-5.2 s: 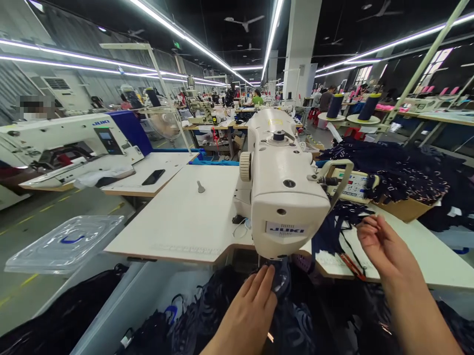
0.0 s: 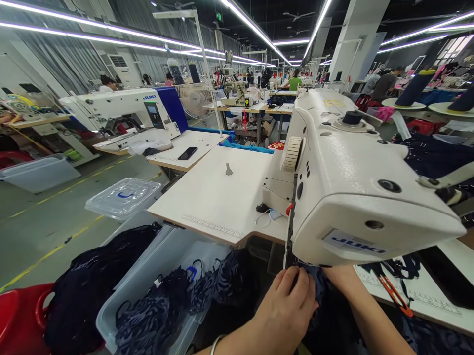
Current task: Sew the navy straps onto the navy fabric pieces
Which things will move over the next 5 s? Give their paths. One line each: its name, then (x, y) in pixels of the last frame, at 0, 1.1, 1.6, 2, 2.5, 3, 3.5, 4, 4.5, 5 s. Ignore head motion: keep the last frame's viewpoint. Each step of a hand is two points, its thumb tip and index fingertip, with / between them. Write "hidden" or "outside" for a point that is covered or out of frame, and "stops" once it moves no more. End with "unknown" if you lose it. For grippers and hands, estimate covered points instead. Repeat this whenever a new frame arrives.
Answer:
navy patterned fabric piece: (326, 306) (327, 307) (326, 308) (327, 305) (322, 319) (312, 324) (312, 326) (314, 309) (317, 308) (321, 306)
navy strap with metal slider: hidden hidden hidden hidden (357, 287) (351, 318) (358, 322) hidden hidden hidden
left hand: (320, 304)/(315, 277) (321, 301)/(313, 273) (315, 298)/(311, 273) (318, 299)/(318, 276) (316, 292)/(314, 274) (297, 288)/(308, 291) (295, 285)/(307, 289) (295, 290)/(305, 286) (308, 288)/(308, 274) (311, 284)/(310, 271)

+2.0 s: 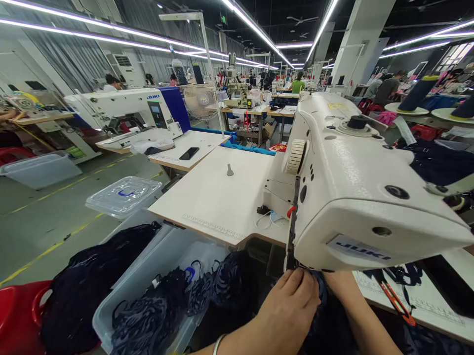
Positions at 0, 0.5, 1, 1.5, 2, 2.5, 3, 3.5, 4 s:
navy patterned fabric piece: (328, 311) (324, 325) (313, 330) (314, 332) (315, 314) (318, 313) (322, 312) (325, 311) (327, 312)
navy strap with metal slider: hidden (359, 293) (353, 325) (360, 329) hidden hidden hidden hidden hidden
left hand: (319, 304)/(319, 281) (317, 297)/(316, 279) (298, 292)/(309, 295) (296, 290)/(308, 294) (296, 294)/(306, 291) (309, 293)/(309, 279) (312, 289)/(311, 275) (316, 292)/(312, 273) (317, 291)/(314, 273)

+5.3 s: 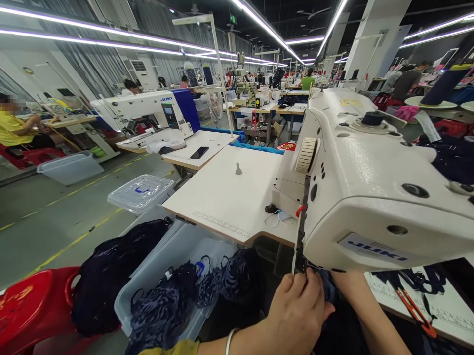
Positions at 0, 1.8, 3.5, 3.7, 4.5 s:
navy patterned fabric piece: (339, 316) (330, 343) (327, 325) outside outside
navy strap with metal slider: hidden (336, 308) hidden (332, 322) (334, 317)
left hand: (335, 304)/(321, 277) (314, 311)/(325, 301) outside/(322, 349) (334, 348)/(321, 335) (328, 327)/(321, 321)
right hand: (318, 249)/(315, 254) (355, 327)/(348, 308) unknown

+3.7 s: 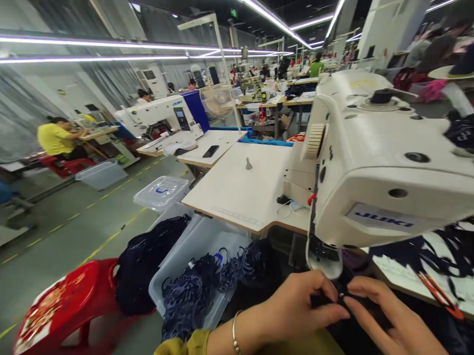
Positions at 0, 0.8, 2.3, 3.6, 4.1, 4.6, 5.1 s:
navy patterned fabric piece: (352, 330) (358, 325) (354, 329) (344, 307) (343, 314) (344, 317) (343, 302)
navy strap with metal slider: (347, 296) (349, 292) (390, 329) (366, 283) (370, 299) (368, 294) (342, 260)
left hand: (349, 317)/(336, 308) (342, 301)/(336, 295) (337, 301)/(342, 301) (341, 278)/(333, 276) (334, 278)/(338, 278) (338, 287)/(333, 288) (327, 293)/(339, 284)

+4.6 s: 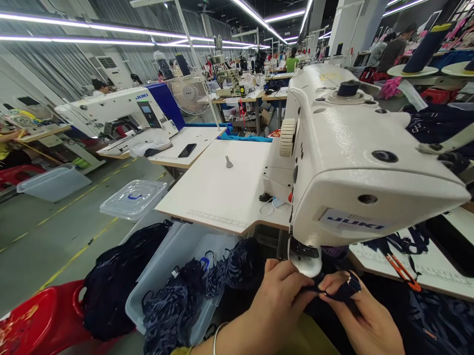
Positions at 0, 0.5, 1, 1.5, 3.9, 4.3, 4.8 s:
navy patterned fabric piece: (323, 318) (322, 300) (325, 289) (326, 289) (289, 291) (323, 297) (322, 303)
navy strap with metal slider: (344, 290) (320, 256) hidden hidden hidden hidden hidden
left hand: (317, 287)/(312, 288) (307, 293)/(318, 282) (305, 276)/(315, 267) (308, 271)/(310, 255) (252, 276)/(257, 279) (288, 294)/(291, 274) (313, 303)/(302, 302)
right hand: (325, 293)/(327, 299) (313, 260)/(316, 264) (317, 239)/(310, 240) (310, 230)/(310, 237) (291, 283)/(287, 279) (335, 267)/(326, 282) (317, 267)/(317, 271)

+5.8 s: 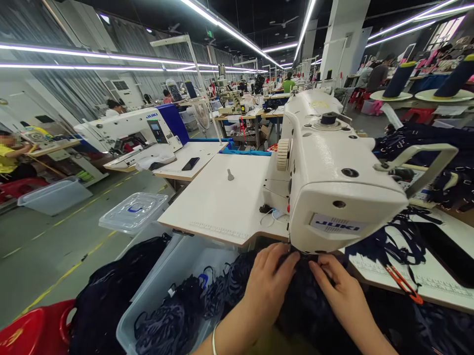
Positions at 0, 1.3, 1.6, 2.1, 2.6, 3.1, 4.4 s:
navy patterned fabric piece: (304, 296) (321, 295) (324, 296) (320, 297) (326, 296) (323, 299) (326, 286)
left hand: (290, 269)/(297, 258) (302, 277)/(309, 261) (302, 275)/(307, 261) (301, 274)/(305, 260) (320, 296)/(313, 263) (310, 290)/(311, 266) (306, 280)/(306, 261)
right hand: (311, 266)/(314, 272) (317, 247)/(310, 247) (317, 249)/(310, 247) (316, 248)/(311, 254) (319, 248)/(321, 259) (319, 252)/(319, 257) (347, 240)/(343, 242)

